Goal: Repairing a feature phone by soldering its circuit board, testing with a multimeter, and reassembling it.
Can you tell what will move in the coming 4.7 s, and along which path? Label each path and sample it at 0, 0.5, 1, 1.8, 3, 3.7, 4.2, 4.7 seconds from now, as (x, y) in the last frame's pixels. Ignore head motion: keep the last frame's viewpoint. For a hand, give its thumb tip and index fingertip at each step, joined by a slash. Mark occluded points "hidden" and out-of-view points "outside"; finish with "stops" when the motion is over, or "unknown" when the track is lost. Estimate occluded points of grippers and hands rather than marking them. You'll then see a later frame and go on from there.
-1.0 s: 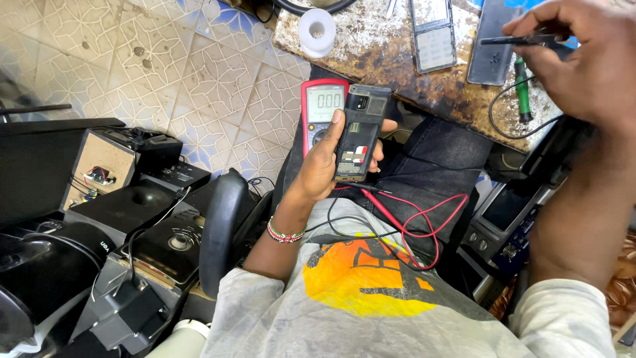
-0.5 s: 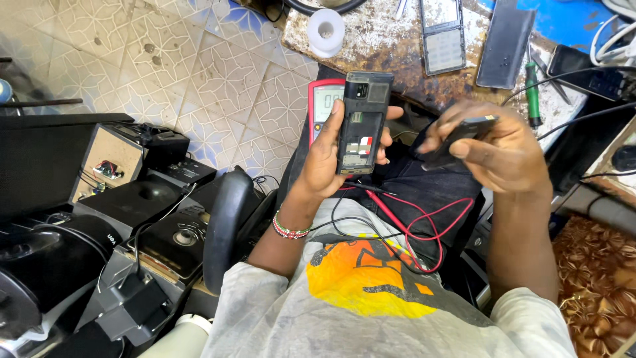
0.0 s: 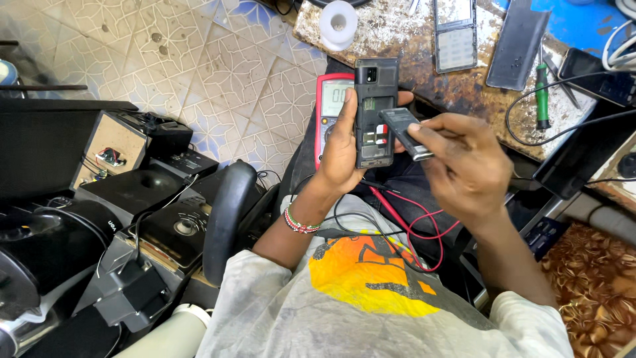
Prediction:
feature phone body: (376, 112) (383, 112) (363, 112) (347, 104) (358, 103) (354, 99) (376, 104) (375, 105)
black phone battery: (406, 133) (382, 130) hidden hidden hidden hidden hidden hidden
phone front cover with keypad: (455, 30) (455, 30) (455, 30) (455, 30) (455, 30) (455, 30) (455, 30) (469, 40)
black charging cable plug: hidden hidden hidden (399, 135) (391, 146) (397, 151) hidden hidden
left hand: (354, 92)/(407, 96) (354, 92)/(413, 95) (353, 98)/(382, 93) (352, 98)/(371, 78) (356, 77)/(373, 74) (363, 90)/(370, 66) (334, 82)/(404, 78) (333, 81)/(398, 72)
right hand: (420, 140)/(415, 130) (377, 163)/(378, 132) (391, 162)/(391, 132) (407, 152)/(400, 151) (395, 151)/(398, 149) (397, 157)/(399, 155) (436, 50)/(492, 21) (463, 54)/(462, 46)

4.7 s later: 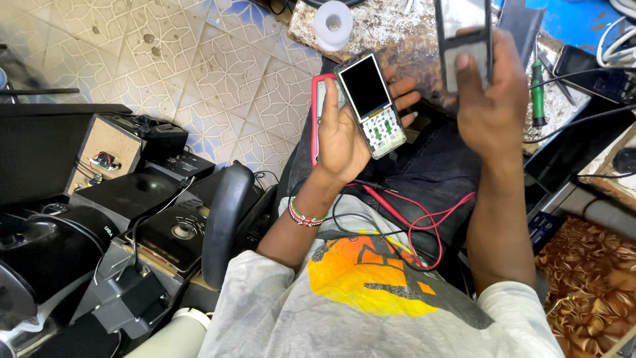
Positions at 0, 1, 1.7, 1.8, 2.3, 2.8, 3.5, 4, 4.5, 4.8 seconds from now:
feature phone body: (371, 104) (383, 108) (391, 113) (388, 119) (390, 126) (386, 121) (391, 113) (391, 123) (374, 113) (388, 123)
phone front cover with keypad: (464, 38) (380, 106) (389, 114) (381, 120) (383, 127) (380, 126) (391, 115) (384, 123) (378, 113) (386, 125)
left hand: (328, 81)/(393, 71) (373, 99)/(399, 67) (378, 102)/(390, 80) (383, 103)/(376, 77) (385, 113)/(377, 85) (354, 88)/(363, 76) (388, 115)/(416, 91) (406, 135)/(395, 105) (384, 132)/(391, 80) (390, 124)/(388, 88)
right hand: (459, 53)/(457, 44) (377, 144)/(407, 95) (411, 142)/(401, 136) (402, 147)/(397, 133) (405, 153)/(398, 132) (410, 155)/(391, 134) (428, 144)/(408, 139) (412, 151)/(405, 137) (402, 164)/(418, 130) (400, 154)/(412, 136)

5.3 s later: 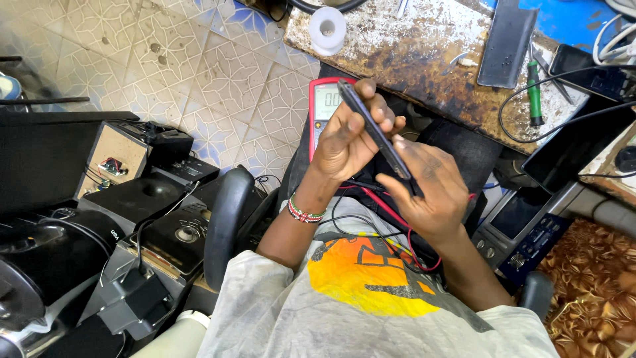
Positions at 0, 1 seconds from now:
feature phone body: (375, 130) (387, 115)
phone front cover with keypad: (372, 132) (387, 116)
left hand: (357, 121)/(374, 90) (404, 129)/(389, 86)
right hand: (379, 173)/(395, 146) (395, 160)/(408, 143)

